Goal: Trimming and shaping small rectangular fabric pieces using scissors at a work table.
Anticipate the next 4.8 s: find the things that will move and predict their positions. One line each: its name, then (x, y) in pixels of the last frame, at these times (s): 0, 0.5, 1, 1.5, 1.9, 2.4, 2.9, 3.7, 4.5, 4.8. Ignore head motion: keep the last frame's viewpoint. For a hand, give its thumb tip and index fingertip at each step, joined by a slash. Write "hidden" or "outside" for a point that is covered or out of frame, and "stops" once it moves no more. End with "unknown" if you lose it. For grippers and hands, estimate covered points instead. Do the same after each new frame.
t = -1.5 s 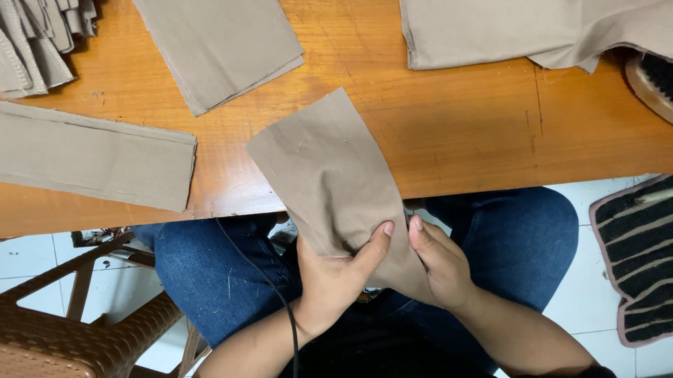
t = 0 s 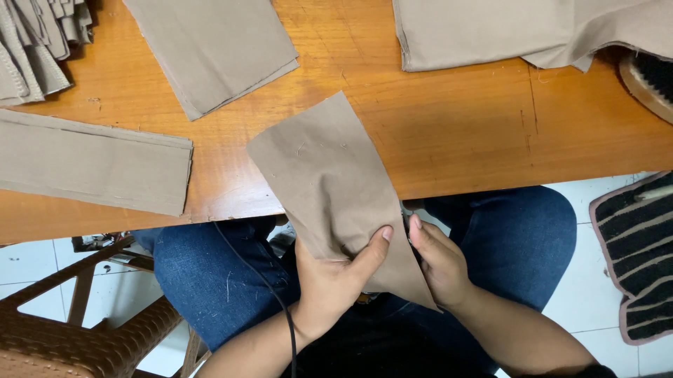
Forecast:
tan fabric piece with a pointed corner: (338, 197) (345, 200) (345, 201) (348, 205) (348, 207) (351, 210) (354, 210) (358, 212) stops
left hand: (385, 229)/(346, 190) (390, 231)/(351, 190) (391, 232)/(355, 194) (394, 237)/(355, 193) (395, 239)/(360, 199) (397, 243)/(368, 206) (399, 246)/(370, 209) (399, 246)/(370, 207) (401, 248)/(377, 214) (401, 250)/(378, 215)
right hand: (413, 216)/(385, 243) (415, 213)/(384, 241) (414, 211)/(379, 245) (417, 214)/(383, 224) (417, 216)/(386, 229) (420, 214)/(393, 241) (423, 214)/(397, 239) (425, 213)/(392, 230) (423, 211)/(383, 230) (422, 211)/(387, 237)

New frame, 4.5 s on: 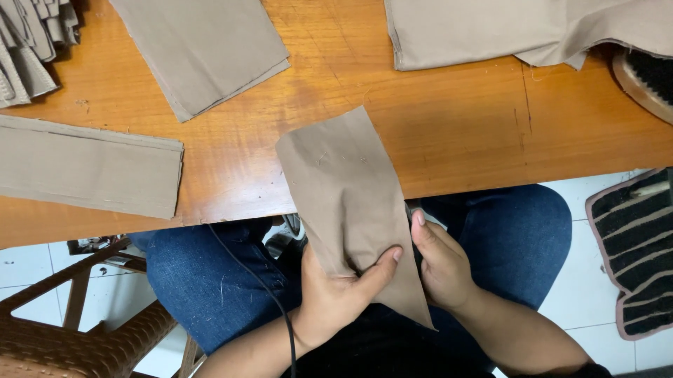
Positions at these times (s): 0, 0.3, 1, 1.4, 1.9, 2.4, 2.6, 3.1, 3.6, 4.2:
tan fabric piece with a pointed corner: (353, 214) (354, 216) (355, 217) (361, 222) (363, 224) (364, 226) (367, 227) (372, 230) stops
black-handled scissors: (414, 238) (414, 239) (416, 236) (419, 232) (421, 232) (422, 232) (426, 235) (429, 235) (430, 234) (433, 228)
left hand: (395, 249)/(371, 215) (396, 251)/(372, 216) (398, 252)/(364, 210) (403, 257)/(370, 209) (405, 259)/(376, 211) (406, 262)/(366, 203) (407, 262)/(374, 208) (410, 267)/(379, 213) stops
right hand: (418, 211)/(378, 230) (417, 211)/(382, 238) (421, 210)/(374, 220) (425, 208)/(380, 224) (428, 207)/(374, 216) (429, 207)/(377, 214) (430, 207)/(388, 222) (435, 205)/(393, 221) (437, 204)/(386, 215) (444, 199)/(431, 248)

